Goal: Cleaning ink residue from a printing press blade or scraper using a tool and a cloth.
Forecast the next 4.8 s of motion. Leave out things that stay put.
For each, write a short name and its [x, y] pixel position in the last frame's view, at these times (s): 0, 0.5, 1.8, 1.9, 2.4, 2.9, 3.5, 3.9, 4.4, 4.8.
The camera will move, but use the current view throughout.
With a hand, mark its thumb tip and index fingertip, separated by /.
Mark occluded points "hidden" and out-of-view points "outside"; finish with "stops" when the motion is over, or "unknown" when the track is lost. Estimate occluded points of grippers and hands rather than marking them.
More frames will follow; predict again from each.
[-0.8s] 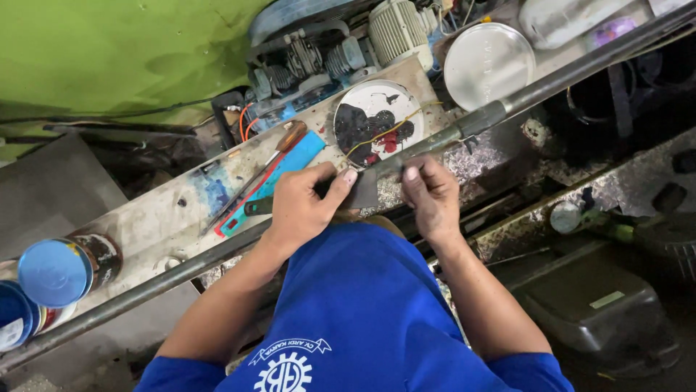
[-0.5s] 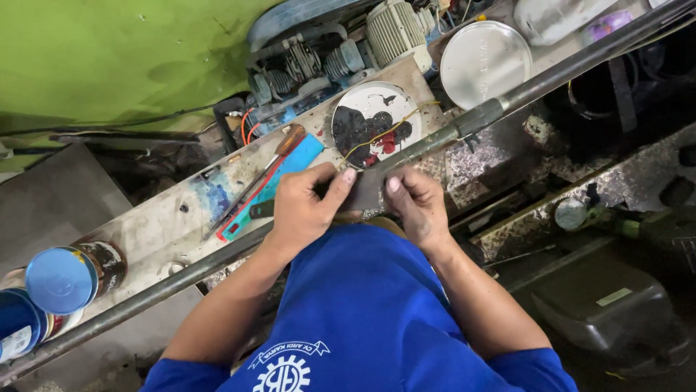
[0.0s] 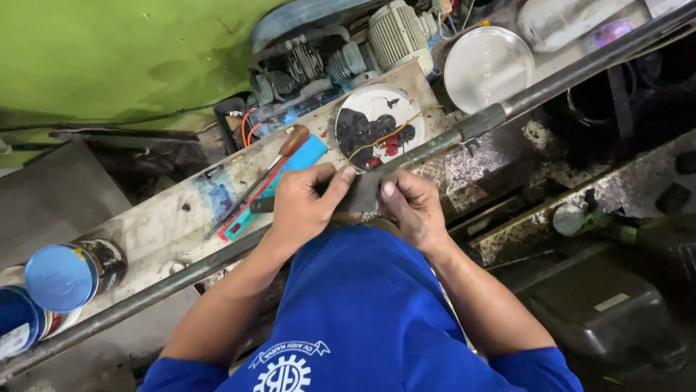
long black scraper blade: [326, 192] [324, 192] [375, 146] [400, 151] [410, 154] [334, 167] [297, 182] [302, 171] [312, 163] [284, 199]
small dark gray cloth scrap: [381, 187] [385, 175] [405, 142] [413, 135] [430, 141] [399, 160] [414, 147] [407, 128] [353, 150] [394, 146]
left hand: [348, 173]/[332, 193] [346, 163]/[334, 181] [393, 158]/[372, 145] [410, 160]/[400, 142] [412, 155]/[405, 148] [343, 174]/[340, 163] [308, 191]/[301, 184] [321, 180]/[303, 169] [330, 174]/[316, 166] [300, 153]/[324, 167]
right hand: [389, 182]/[383, 193] [391, 179]/[383, 188] [414, 149]/[407, 145] [415, 149]/[409, 144] [425, 151]/[421, 149] [387, 172]/[384, 181] [408, 146]/[405, 146] [416, 152]/[407, 132] [358, 160]/[347, 154] [393, 145]/[389, 139]

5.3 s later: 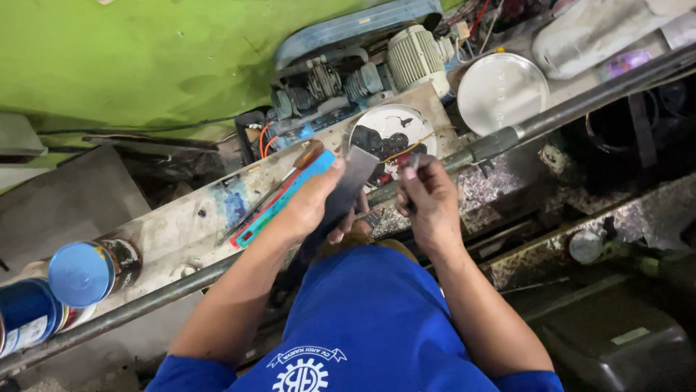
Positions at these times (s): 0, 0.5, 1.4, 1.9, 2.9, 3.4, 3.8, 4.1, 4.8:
long black scraper blade: [335, 209] [359, 192] [350, 190] [306, 149] [296, 218] [296, 218] [296, 218] [296, 218] hidden
small dark gray cloth scrap: [411, 163] [422, 158] [393, 177] [419, 176] [393, 163] [362, 156] [363, 160] [382, 147] [280, 171]
left hand: [337, 159]/[361, 206] [352, 205]/[356, 209] [342, 211]/[348, 192] [305, 171]/[302, 148] [222, 231]/[216, 217] [226, 234]/[215, 222] [239, 221]/[232, 215] [258, 215]/[247, 210] [295, 214]/[294, 200]
right hand: [413, 166]/[407, 169] [413, 163]/[411, 168] [389, 184]/[391, 176] [410, 175]/[417, 168] [383, 162]/[391, 153] [363, 159]/[365, 151] [356, 171]/[371, 157] [380, 153]/[389, 147] [278, 182]/[290, 166]

